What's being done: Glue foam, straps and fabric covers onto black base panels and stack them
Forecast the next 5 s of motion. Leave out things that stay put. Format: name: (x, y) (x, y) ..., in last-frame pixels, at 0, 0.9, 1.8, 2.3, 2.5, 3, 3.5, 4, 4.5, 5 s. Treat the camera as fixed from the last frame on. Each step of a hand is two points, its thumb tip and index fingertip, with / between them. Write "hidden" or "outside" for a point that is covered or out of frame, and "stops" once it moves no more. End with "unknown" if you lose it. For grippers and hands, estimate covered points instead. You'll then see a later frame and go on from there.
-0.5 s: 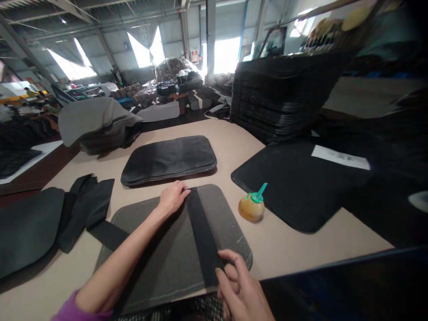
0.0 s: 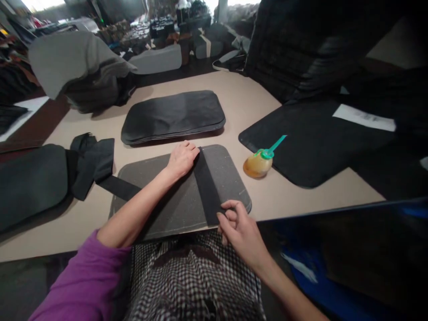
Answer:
black strap: (120, 188) (120, 188) outside outside outside (83, 276) (130, 208) (128, 199) (111, 210) (96, 219)
left hand: (195, 153)/(198, 155) (140, 176)/(147, 169) outside (80, 265)/(79, 284) (118, 267)/(125, 289) (113, 226)/(118, 227) (139, 164)/(140, 167) (146, 160)/(145, 162) (146, 167)/(148, 166) (146, 171)/(147, 167)
right hand: (218, 211)/(222, 208) (216, 225)/(210, 218) (168, 201)/(169, 204) (67, 279)/(74, 255) (89, 266)/(97, 258) (114, 245)/(116, 242) (154, 217)/(156, 204) (147, 214)/(149, 207) (143, 223)/(146, 217) (144, 227)/(143, 227)

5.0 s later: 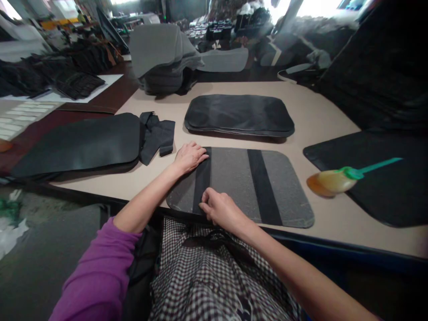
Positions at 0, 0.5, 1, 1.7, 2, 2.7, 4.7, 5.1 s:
black strap: (202, 179) (238, 186) outside outside outside outside hidden hidden
black fabric cover with printed lettering: (378, 177) (378, 177) (378, 177) (391, 169) (389, 170) outside (234, 180) (235, 182)
left hand: (209, 157)/(206, 154) (207, 154)/(205, 151) (234, 156)/(237, 149) (304, 186)/(307, 181) (314, 189)/(317, 185) outside (186, 174)/(179, 170) (183, 175)/(175, 174)
right hand: (204, 204)/(204, 204) (214, 231)/(219, 230) (402, 219)/(410, 208) (410, 208)/(405, 195) (427, 204)/(413, 195) outside unknown

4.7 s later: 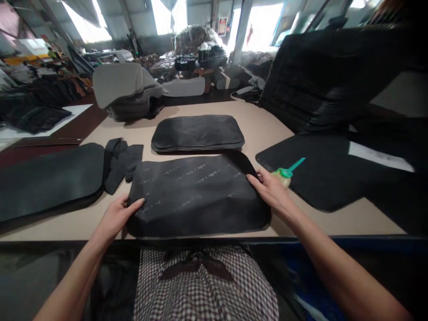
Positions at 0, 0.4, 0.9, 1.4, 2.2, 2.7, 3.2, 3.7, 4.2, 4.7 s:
left hand: (146, 198)/(143, 194) (147, 198)/(141, 198) (148, 200)/(140, 203) (148, 200)/(140, 203) (150, 199)/(144, 202) (148, 201)/(143, 194) (146, 202)/(140, 191) (171, 215)/(175, 193) (168, 212)/(174, 192) (169, 212)/(175, 193)

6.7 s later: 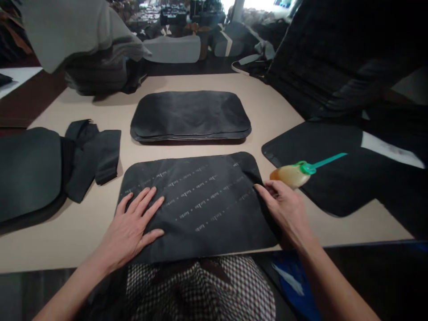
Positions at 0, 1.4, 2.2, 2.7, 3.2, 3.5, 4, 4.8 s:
black fabric cover with printed lettering: (197, 205) (196, 202) (196, 202) (190, 202) (191, 200) (194, 200) (188, 202) outside
left hand: (162, 230)/(164, 199) (159, 186)/(160, 166) (179, 198)/(181, 174) (148, 175)/(142, 160) unknown
right hand: (257, 186)/(261, 188) (224, 178)/(227, 159) (231, 173)/(237, 155) (237, 167)/(246, 149) (234, 165)/(240, 153) (256, 179)/(253, 177) (258, 206)/(250, 198) outside/(33, 286)

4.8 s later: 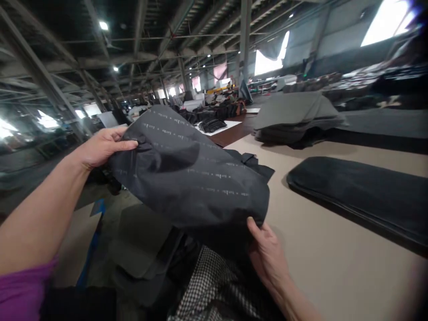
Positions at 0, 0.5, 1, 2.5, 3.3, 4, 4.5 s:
black fabric cover with printed lettering: (191, 177) (183, 158) (236, 148) (353, 247) (314, 284) outside (419, 198)
left hand: (139, 144)/(141, 135) (88, 121)/(91, 107) (130, 106)/(133, 95) (243, 197)/(240, 185) (247, 215)/(240, 215) (322, 151)/(307, 155) (282, 158)/(277, 154)
right hand: (250, 218)/(245, 210) (250, 205)/(247, 190) (395, 203)/(370, 177) unknown

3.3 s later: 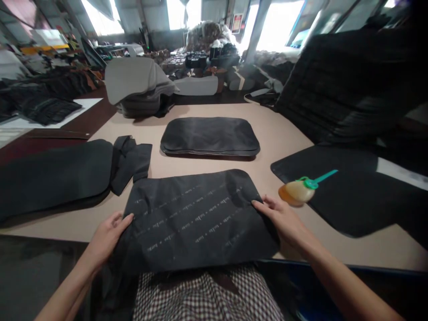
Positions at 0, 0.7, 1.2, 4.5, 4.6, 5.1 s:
black fabric cover with printed lettering: (197, 221) (210, 129) (210, 134) stops
black base panel: (53, 178) (53, 178) (53, 178) (180, 214) (197, 210) (220, 231)
left hand: (135, 216)/(134, 217) (162, 117)/(158, 124) (142, 134)/(138, 130) (200, 235)/(208, 209) (200, 226)/(210, 209) (201, 224)/(208, 203)
right hand: (252, 202)/(254, 207) (256, 113)/(262, 119) (255, 140)/(256, 139) (236, 208)/(229, 199) (224, 210)/(216, 195) (237, 211)/(231, 203)

